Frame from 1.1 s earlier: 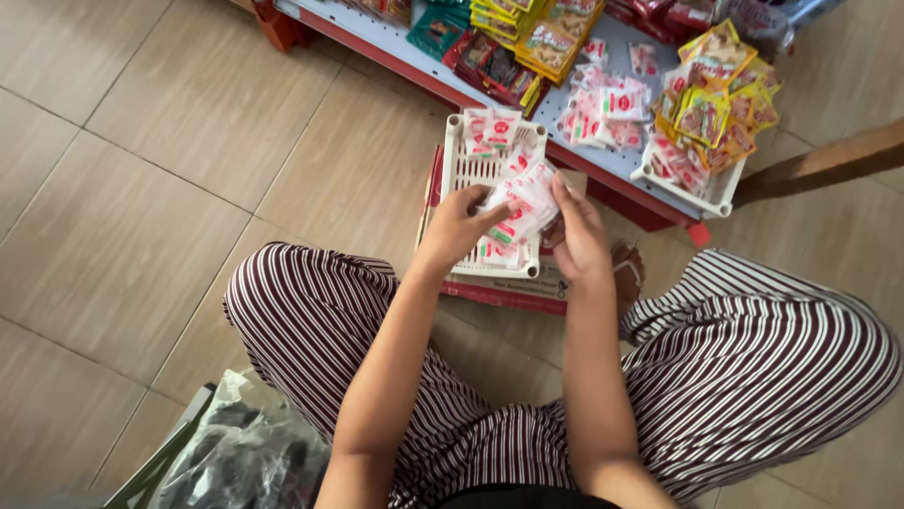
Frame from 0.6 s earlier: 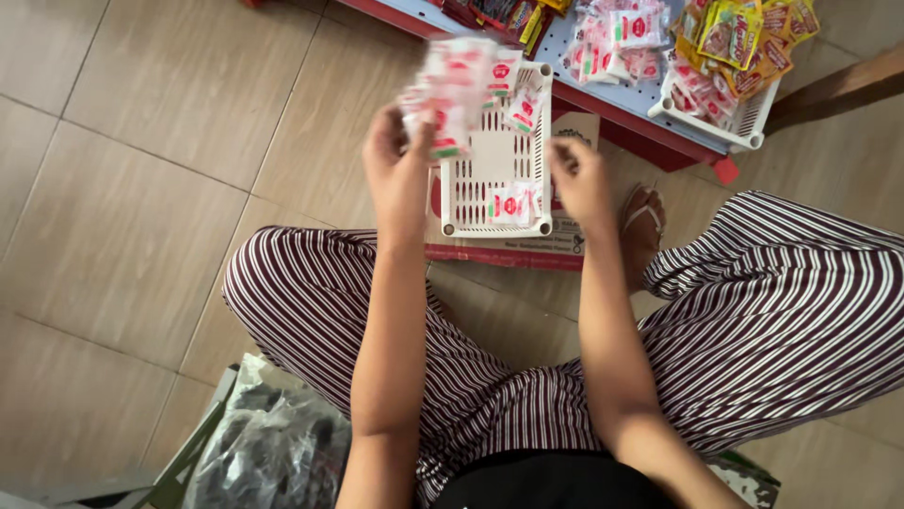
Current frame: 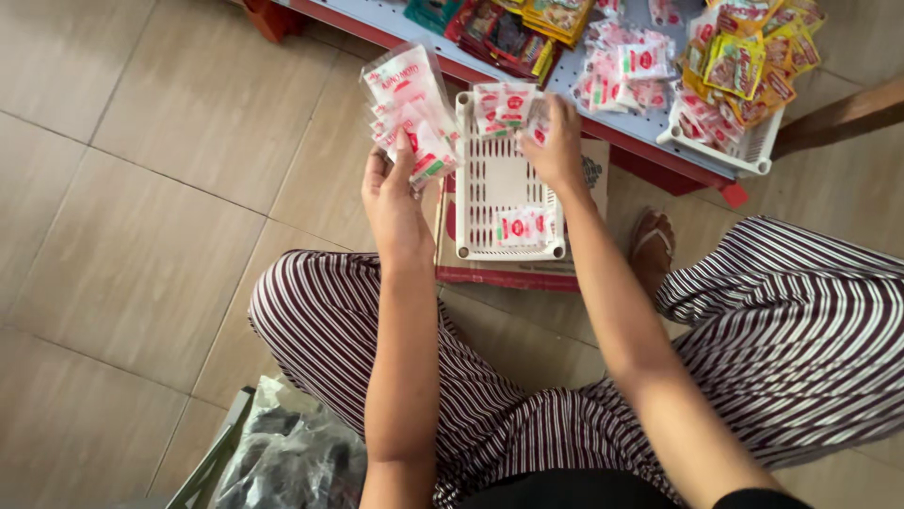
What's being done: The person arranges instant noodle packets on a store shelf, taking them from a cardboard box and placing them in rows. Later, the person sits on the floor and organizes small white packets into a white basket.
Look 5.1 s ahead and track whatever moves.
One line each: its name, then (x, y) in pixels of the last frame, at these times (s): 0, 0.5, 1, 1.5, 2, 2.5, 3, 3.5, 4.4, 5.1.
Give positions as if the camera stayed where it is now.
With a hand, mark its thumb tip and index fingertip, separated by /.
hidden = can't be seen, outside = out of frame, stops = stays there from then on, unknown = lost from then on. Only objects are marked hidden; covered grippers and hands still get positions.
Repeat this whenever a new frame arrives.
white and red seasoning packet: (405, 93) (410, 96) (498, 150) (525, 151) (523, 157) (448, 110) (462, 114) (528, 128) (531, 147) (567, 161)
white and red seasoning packet: (418, 139) (418, 141) (484, 172) (496, 169) (509, 166) (422, 134) (432, 139) (494, 144) (489, 162) (527, 146)
bunch of small white sachets: (508, 110) (497, 126) (548, 194) (557, 195) (510, 218) stops
left hand: (401, 139)/(401, 125) (401, 138)/(406, 129) (479, 162)/(470, 160) (505, 175)/(482, 151) (515, 179)/(500, 171) (442, 138)/(444, 128) (454, 141)/(455, 128) (512, 145)/(516, 126) (511, 175)/(505, 153) (537, 153)/(545, 140)
right hand: (518, 137)/(544, 96) (506, 123)/(514, 112) (557, 191)/(563, 180) (562, 190)/(562, 185) (547, 149)/(540, 145) (534, 167)/(523, 149) (562, 189)/(568, 154) (532, 208)/(540, 182) (540, 176)/(541, 166) (581, 180)/(586, 164)

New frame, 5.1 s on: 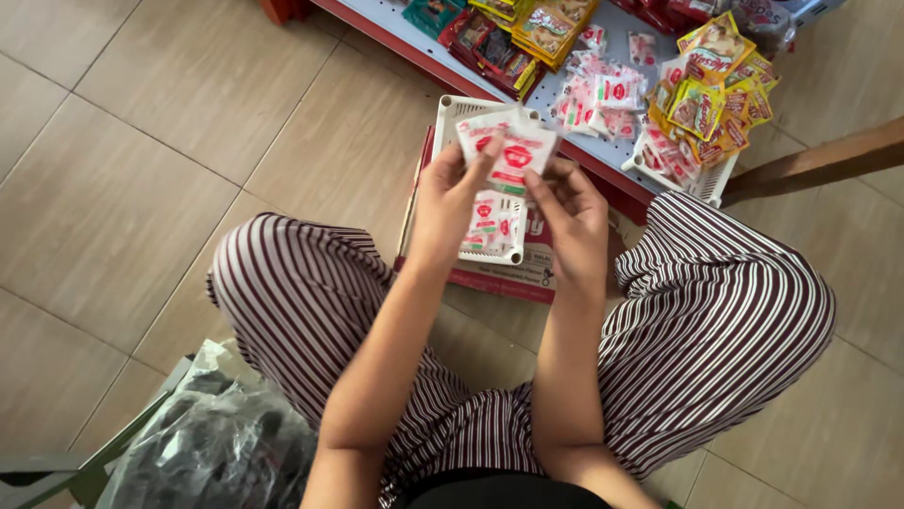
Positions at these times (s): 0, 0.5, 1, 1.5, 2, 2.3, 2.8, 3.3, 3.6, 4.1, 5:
white and red seasoning packet: (520, 156) (492, 158) (489, 158) (471, 58) (477, 113) (470, 104) (465, 99) stops
white and red seasoning packet: (486, 137) (463, 146) (463, 138) (370, 80) (394, 83) (394, 86) (402, 87) (473, 114) (513, 104) (507, 113) (506, 110)
left hand: (493, 144)/(504, 135) (470, 149)/(476, 145) (468, 144)/(476, 139) (364, 73)/(374, 66) (390, 79)/(401, 78) (391, 80)/(402, 78) (399, 82)/(410, 78) (462, 122)/(465, 116) (421, 88)/(434, 86) (428, 108)/(445, 105) (420, 107)/(433, 105)
right hand: (533, 178)/(540, 164) (482, 175)/(545, 121) (501, 152)/(507, 143) (491, 54)/(493, 52) (486, 109)/(488, 111) (480, 105)/(485, 103) (488, 78)/(495, 67) (488, 108)/(489, 102) (523, 96)/(525, 98) (517, 108)/(525, 106) (527, 123)/(538, 105)

